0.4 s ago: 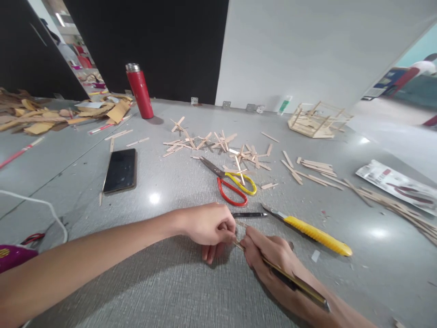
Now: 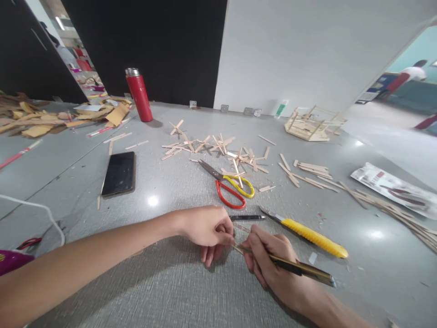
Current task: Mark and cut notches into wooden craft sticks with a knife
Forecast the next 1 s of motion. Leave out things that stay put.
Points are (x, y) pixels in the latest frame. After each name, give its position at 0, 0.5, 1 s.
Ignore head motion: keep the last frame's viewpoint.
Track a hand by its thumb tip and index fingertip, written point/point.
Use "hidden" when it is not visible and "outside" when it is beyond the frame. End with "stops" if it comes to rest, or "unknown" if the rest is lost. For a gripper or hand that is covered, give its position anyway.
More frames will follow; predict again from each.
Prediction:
black and yellow utility knife: (290, 265) (293, 267) (291, 274)

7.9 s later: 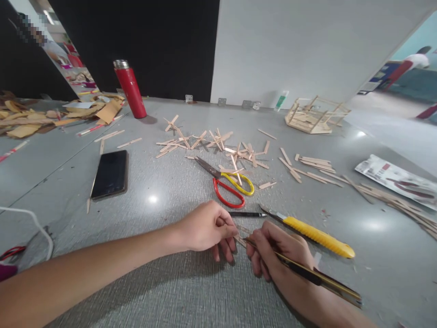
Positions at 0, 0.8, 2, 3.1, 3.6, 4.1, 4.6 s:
black and yellow utility knife: (306, 272) (301, 279) (300, 273) (299, 261) (294, 253) (298, 252) (420, 326)
notched wooden craft stick: (242, 242) (239, 240) (244, 242) (244, 233) (242, 235) (242, 236) (293, 248)
left hand: (254, 235)/(236, 242) (248, 233)/(235, 241) (242, 235)/(238, 253) (242, 236)/(239, 250) (243, 235)/(243, 256) (242, 236)/(239, 256) (287, 245)/(281, 268)
right hand: (250, 228)/(252, 254) (246, 235)/(253, 259) (248, 226)/(252, 256) (249, 220)/(250, 248) (248, 220)/(256, 250) (247, 221)/(254, 254) (328, 240)/(298, 237)

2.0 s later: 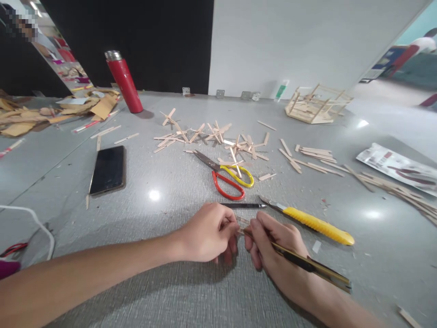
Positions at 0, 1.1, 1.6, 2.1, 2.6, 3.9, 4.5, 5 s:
black and yellow utility knife: (300, 261) (299, 248) (295, 241) (298, 240) (421, 307) (309, 294) (305, 290) (297, 286)
notched wooden craft stick: (244, 232) (244, 223) (242, 226) (242, 226) (293, 235) (241, 246) stops
left hand: (242, 226)/(238, 243) (242, 227)/(240, 241) (243, 226)/(243, 246) (242, 227)/(239, 246) (287, 232)/(281, 256) (236, 239)/(228, 250) (238, 242)/(226, 249) (236, 240)/(227, 248)
right hand: (247, 217)/(253, 246) (249, 211)/(250, 238) (247, 211)/(256, 240) (247, 212)/(254, 244) (329, 227)/(298, 226) (259, 240)/(254, 270) (254, 237)/(254, 264) (247, 238)/(254, 263)

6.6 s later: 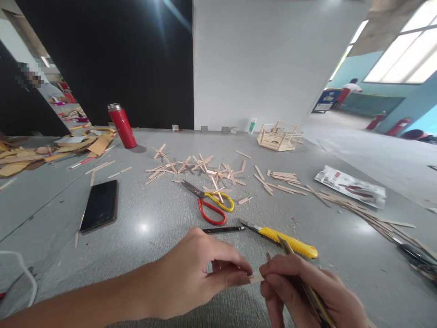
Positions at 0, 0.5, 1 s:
black and yellow utility knife: hidden (311, 297) (317, 309)
notched wooden craft stick: (256, 277) (254, 278) (250, 301)
left hand: (254, 282)/(252, 279) (242, 285)/(240, 296) (267, 287)/(259, 316)

